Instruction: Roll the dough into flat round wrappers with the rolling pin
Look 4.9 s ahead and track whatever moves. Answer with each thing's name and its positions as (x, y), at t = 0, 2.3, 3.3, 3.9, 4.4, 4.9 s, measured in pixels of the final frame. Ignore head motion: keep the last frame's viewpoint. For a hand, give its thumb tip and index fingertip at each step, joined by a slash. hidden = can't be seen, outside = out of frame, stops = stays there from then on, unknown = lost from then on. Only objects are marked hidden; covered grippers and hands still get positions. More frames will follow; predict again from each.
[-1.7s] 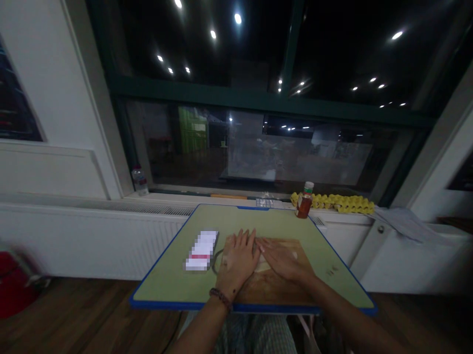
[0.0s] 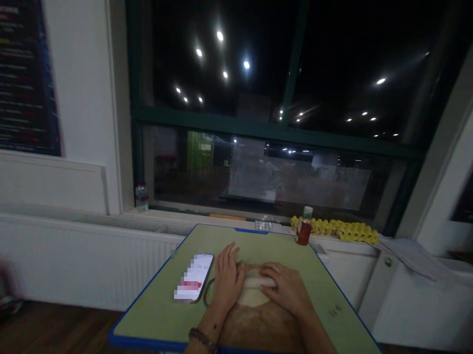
wooden rolling pin: (253, 282) (278, 254) (277, 253) (275, 254) (274, 254) (267, 263)
left hand: (239, 265)/(239, 251) (247, 270)/(249, 269) (254, 275)/(258, 272) (263, 305)/(260, 279) (266, 307)/(271, 289) (264, 310)/(271, 297)
right hand: (264, 286)/(261, 274) (280, 261)/(279, 253) (279, 262)/(278, 254) (279, 261)/(277, 254) (278, 263)/(276, 255) (271, 270)/(269, 262)

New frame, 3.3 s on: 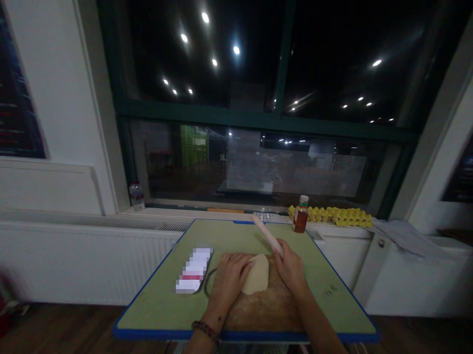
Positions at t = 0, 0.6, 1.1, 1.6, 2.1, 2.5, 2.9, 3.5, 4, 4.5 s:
wooden rolling pin: (274, 242) (272, 243) (271, 243) (265, 252) (264, 255) (264, 255) (265, 250) (274, 258) (271, 252) (268, 247)
left hand: (252, 264)/(256, 261) (262, 291)/(259, 267) (264, 292)/(269, 276) (263, 295)/(269, 283) (256, 292)/(253, 269) (251, 290)/(258, 267) (251, 287)/(261, 272) (275, 264)/(275, 240) (271, 260)/(265, 231) (248, 273)/(252, 260)
right hand: (276, 250)/(275, 242) (276, 250)/(274, 243) (275, 251)/(273, 243) (268, 258)/(267, 250) (268, 260)/(266, 254) (267, 260)/(266, 254) (269, 256)/(267, 250) (273, 262)/(267, 250) unknown

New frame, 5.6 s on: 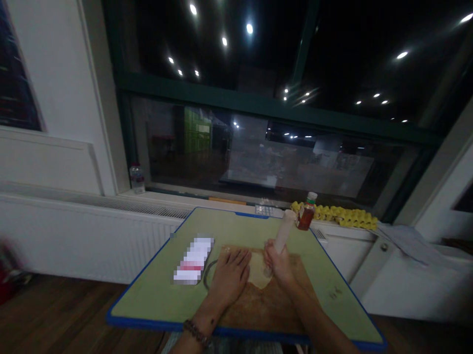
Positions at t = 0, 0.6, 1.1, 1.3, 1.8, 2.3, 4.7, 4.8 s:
wooden rolling pin: (279, 245) (276, 242) (279, 240) (280, 239) (286, 242) (266, 255) (258, 261) (257, 261)
left hand: (248, 267)/(253, 256) (247, 267)/(252, 256) (247, 267)/(252, 256) (247, 267)/(252, 257) (247, 268)/(252, 257) (219, 243)/(221, 226) (247, 240)/(242, 228) (247, 241)/(243, 229)

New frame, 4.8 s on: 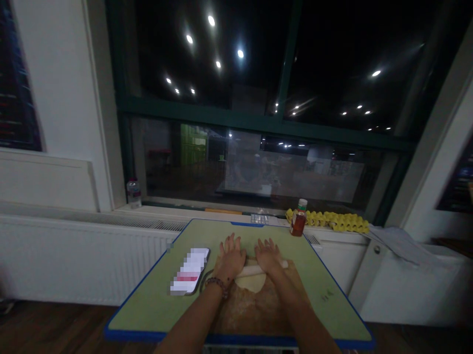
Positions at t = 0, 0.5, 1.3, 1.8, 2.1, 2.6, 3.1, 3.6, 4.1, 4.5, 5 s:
wooden rolling pin: (253, 269) (258, 284) (255, 277) (256, 284) (253, 275) (253, 283) (274, 242) (281, 242) (276, 244) stops
left hand: (243, 250)/(238, 238) (249, 270)/(253, 254) (245, 262)/(250, 242) (248, 270)/(252, 252) (246, 257)/(246, 241) (247, 264)/(248, 251) (243, 269)/(245, 254) (252, 283)/(248, 257) (249, 277)/(243, 260) (249, 267)/(249, 264) (257, 282)/(261, 280)
right hand: (258, 249)/(258, 241) (266, 271)/(263, 258) (264, 264)/(261, 257) (263, 270)/(260, 259) (259, 256)/(257, 248) (260, 293)/(253, 274) (276, 249)/(276, 243) (284, 251)/(284, 245) stops

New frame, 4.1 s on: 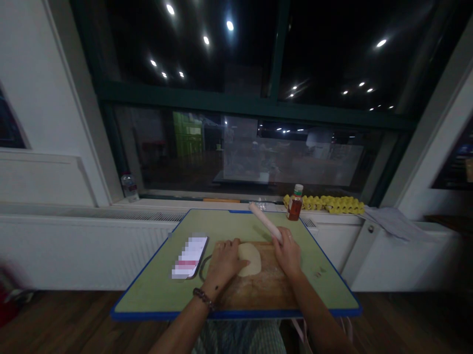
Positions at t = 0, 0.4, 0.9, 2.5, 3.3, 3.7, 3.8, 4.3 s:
wooden rolling pin: (271, 229) (271, 229) (272, 229) (252, 261) (252, 268) (254, 269) (253, 269) (268, 268)
flat round dough wrapper: (248, 260) (248, 260) (254, 261) (251, 271) (251, 271) (251, 271) (251, 271) (265, 272)
wooden cutting board: (252, 274) (252, 274) (252, 274) (252, 274) (252, 274) (252, 274) (252, 274) (269, 276)
left hand: (246, 260)/(240, 245) (245, 251)/(246, 249) (253, 265)/(257, 263) (246, 248)/(246, 241) (245, 249)/(245, 243) (246, 254)/(247, 247) (247, 254)/(247, 248) (260, 253)/(259, 249)
right hand: (275, 237)/(274, 230) (274, 237)/(274, 231) (275, 236)/(276, 231) (254, 242)/(254, 238) unknown

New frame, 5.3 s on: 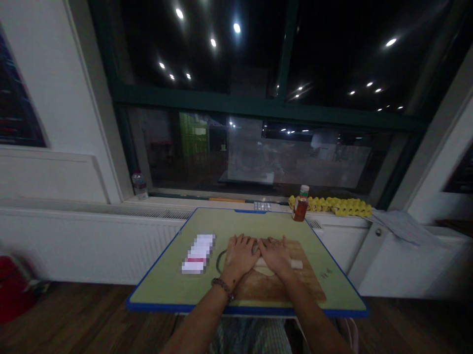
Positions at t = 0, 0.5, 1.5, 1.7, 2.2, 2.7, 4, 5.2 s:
wooden rolling pin: (263, 263) (256, 261) (257, 260) (256, 252) (257, 257) (257, 263) (255, 254) (256, 264)
wooden cutting board: (269, 269) (259, 267) stops
left hand: (258, 247)/(255, 243) (251, 248)/(250, 242) (251, 244)/(248, 234) (250, 237)/(244, 225) (249, 242)/(250, 232) (249, 253)/(254, 241) (252, 242)/(250, 232) (256, 252)/(257, 242)
right hand: (263, 245)/(259, 243) (260, 244)/(257, 239) (262, 246)/(260, 240) (261, 238)/(260, 233) (263, 245)/(262, 237) (265, 252)/(262, 242) unknown

